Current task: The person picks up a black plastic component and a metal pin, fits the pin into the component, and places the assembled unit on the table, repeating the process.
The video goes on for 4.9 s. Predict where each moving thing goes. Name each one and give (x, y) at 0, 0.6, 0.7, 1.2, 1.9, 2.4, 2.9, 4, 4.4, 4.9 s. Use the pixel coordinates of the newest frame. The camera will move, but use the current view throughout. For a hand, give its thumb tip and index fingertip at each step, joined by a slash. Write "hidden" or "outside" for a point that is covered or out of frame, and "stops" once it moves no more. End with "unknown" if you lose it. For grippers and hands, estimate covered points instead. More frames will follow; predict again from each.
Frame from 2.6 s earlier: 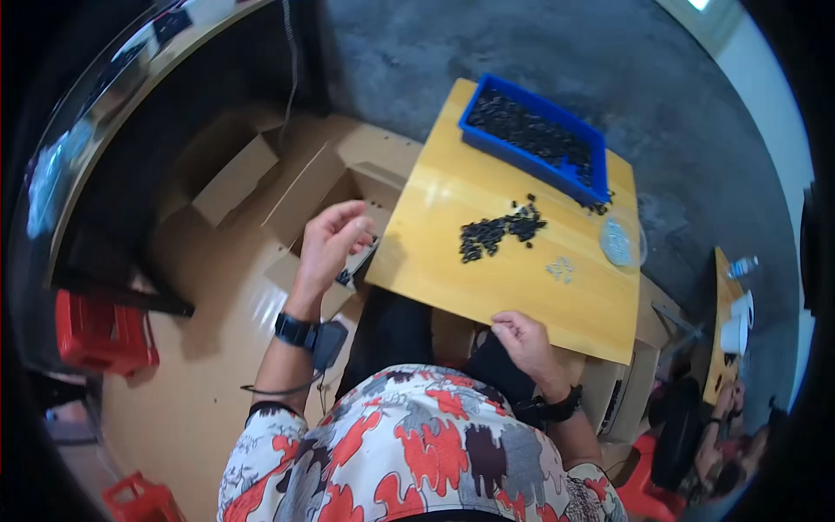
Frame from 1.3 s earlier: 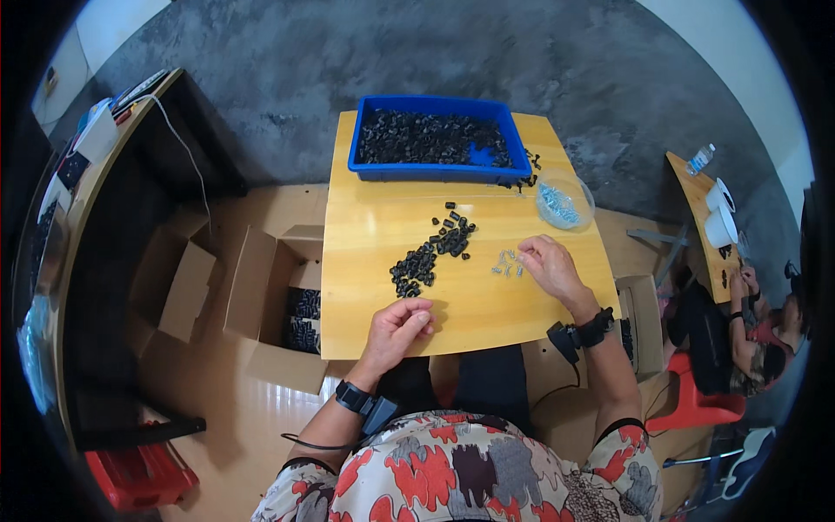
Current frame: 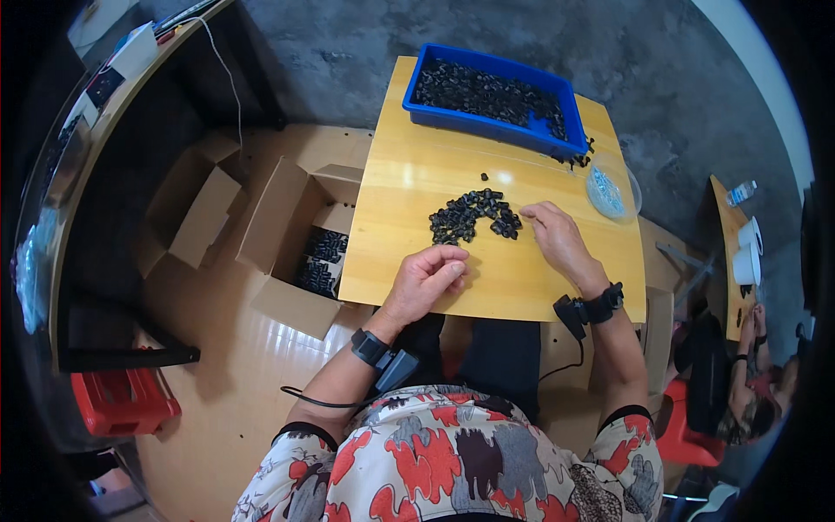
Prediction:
black plastic cylindrical component: hidden hidden hidden hidden hidden hidden (516, 221) (459, 300) (465, 306) hidden
left hand: (459, 265)/(467, 257) (456, 265)/(461, 276) (457, 265)/(462, 277) (453, 263)/(458, 274) (453, 261)/(459, 271) (453, 262)/(459, 268) (453, 263)/(459, 268) (456, 304)/(460, 297) (459, 310)/(463, 303) unknown
right hand: (535, 221)/(527, 214) (482, 249)/(480, 239) (476, 250)/(475, 240) (493, 257)/(493, 245) (489, 257)/(491, 250) (527, 254)/(532, 245) (520, 225)/(525, 218) (544, 279)/(547, 271) (548, 250)/(553, 247) (550, 251)/(551, 251)

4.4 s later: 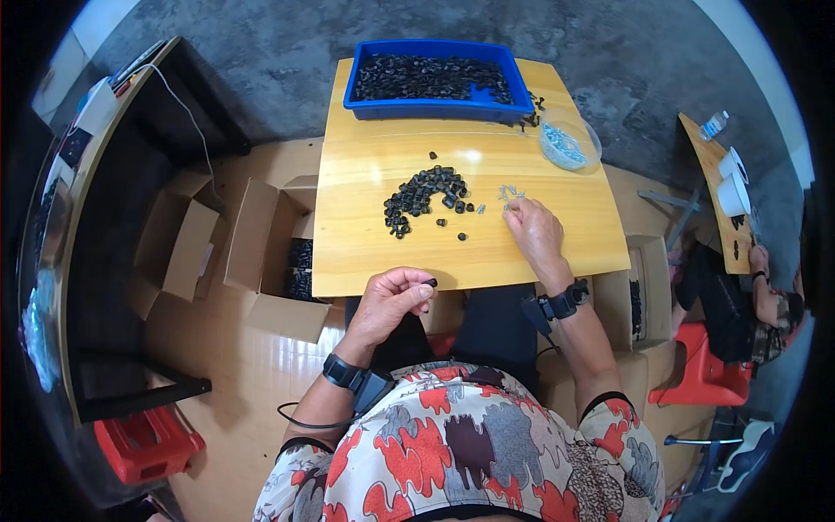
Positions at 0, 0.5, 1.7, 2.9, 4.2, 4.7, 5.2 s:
small black plastic cap: (462, 236) (462, 236) (462, 236) (462, 236) (455, 251) (444, 274) (448, 271)
right hand: (512, 214)/(516, 210) (513, 214)/(514, 214) (505, 215)/(510, 212) (450, 278)/(447, 267) (462, 255)/(457, 246) (454, 281)/(450, 267) (454, 276)/(449, 265)

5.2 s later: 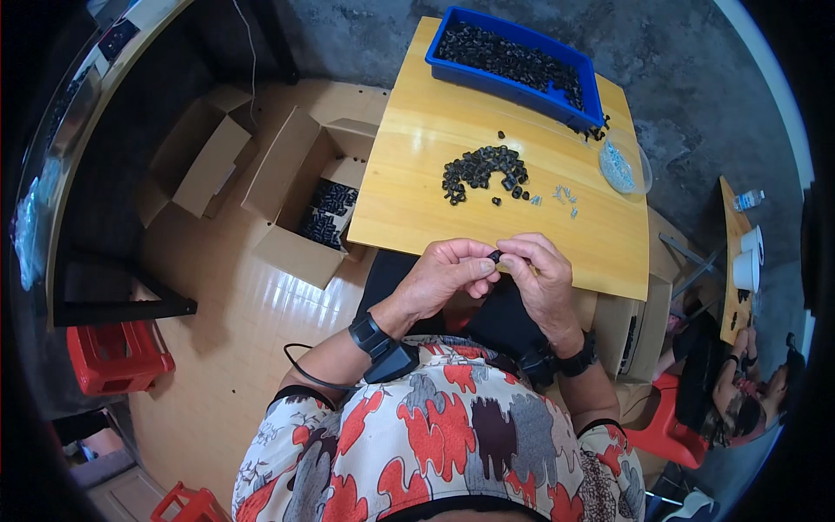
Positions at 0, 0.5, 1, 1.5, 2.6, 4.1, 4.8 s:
right hand: (505, 257)/(504, 246) (511, 253)/(508, 242) (506, 254)/(506, 244) (505, 255)/(506, 243) (494, 261)/(505, 233) (485, 267)/(504, 242) (509, 259)/(501, 248)

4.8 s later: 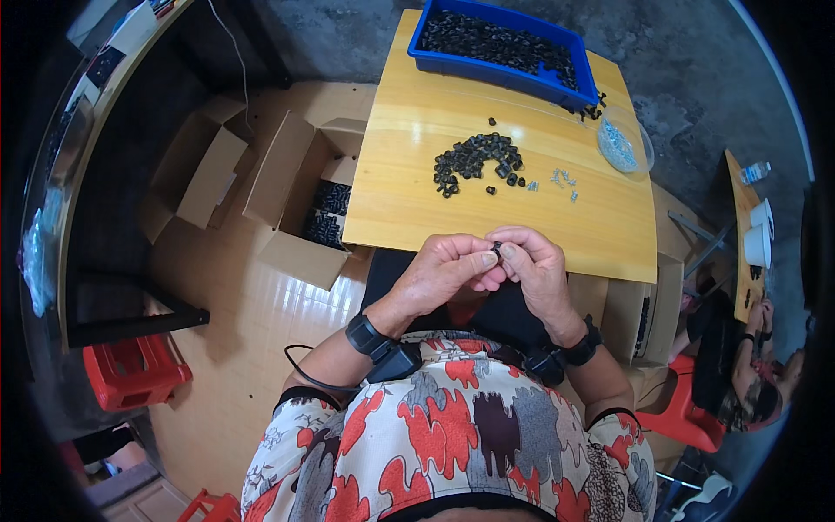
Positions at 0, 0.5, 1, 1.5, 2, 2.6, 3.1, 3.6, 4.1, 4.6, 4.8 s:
black plastic cylindrical component: (497, 248) (500, 249) (498, 253) (492, 249) hidden hidden hidden hidden (490, 226) (491, 243) (493, 251)
left hand: (491, 254)/(503, 259) (494, 256)/(504, 256) (492, 260)/(504, 256) (488, 257)/(499, 253) (484, 245)/(498, 244) (486, 240)/(499, 242) (486, 234)/(499, 238) (485, 234)/(500, 238) (485, 233)/(497, 233) (484, 244)/(497, 242) (488, 257)/(498, 262)
right hand: (505, 250)/(497, 239) (507, 248)/(504, 240) (505, 249)/(507, 241) (500, 249)/(500, 240) (484, 264)/(492, 234) (487, 257)/(495, 229) (486, 252)/(493, 223) (485, 248)/(493, 221) (482, 253)/(503, 236) (489, 255)/(514, 245) (489, 263)/(513, 251)

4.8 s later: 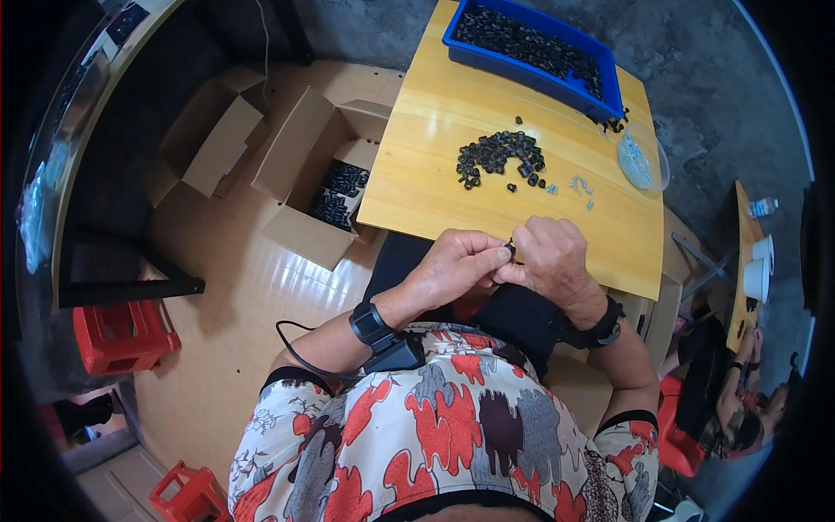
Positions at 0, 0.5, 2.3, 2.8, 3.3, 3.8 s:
right hand: (504, 259)/(530, 251) (502, 254)/(517, 237) (521, 252)/(526, 244) (519, 253)/(528, 246) (505, 262)/(520, 240) (500, 267)/(513, 244)

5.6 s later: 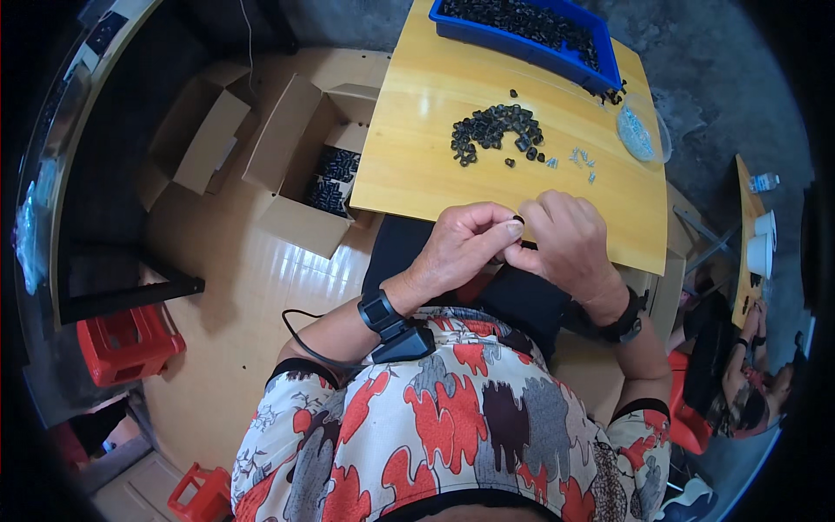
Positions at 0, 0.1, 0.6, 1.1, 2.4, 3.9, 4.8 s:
black plastic cylindrical component: (522, 145) (522, 145) (522, 145) (522, 145) (522, 145) (522, 145) (517, 192)
left hand: (512, 227)/(519, 232) (515, 224)/(518, 228) (506, 239)/(513, 241) (502, 234)/(515, 233) (496, 218)/(507, 220) (363, 158)/(367, 149) (497, 203)/(504, 193)
right hand: (515, 235)/(532, 217) (517, 237)/(536, 226) (506, 238)/(534, 227) (499, 234)/(526, 228) (498, 221)/(520, 204) (542, 168)/(548, 162) (515, 205)/(526, 191)

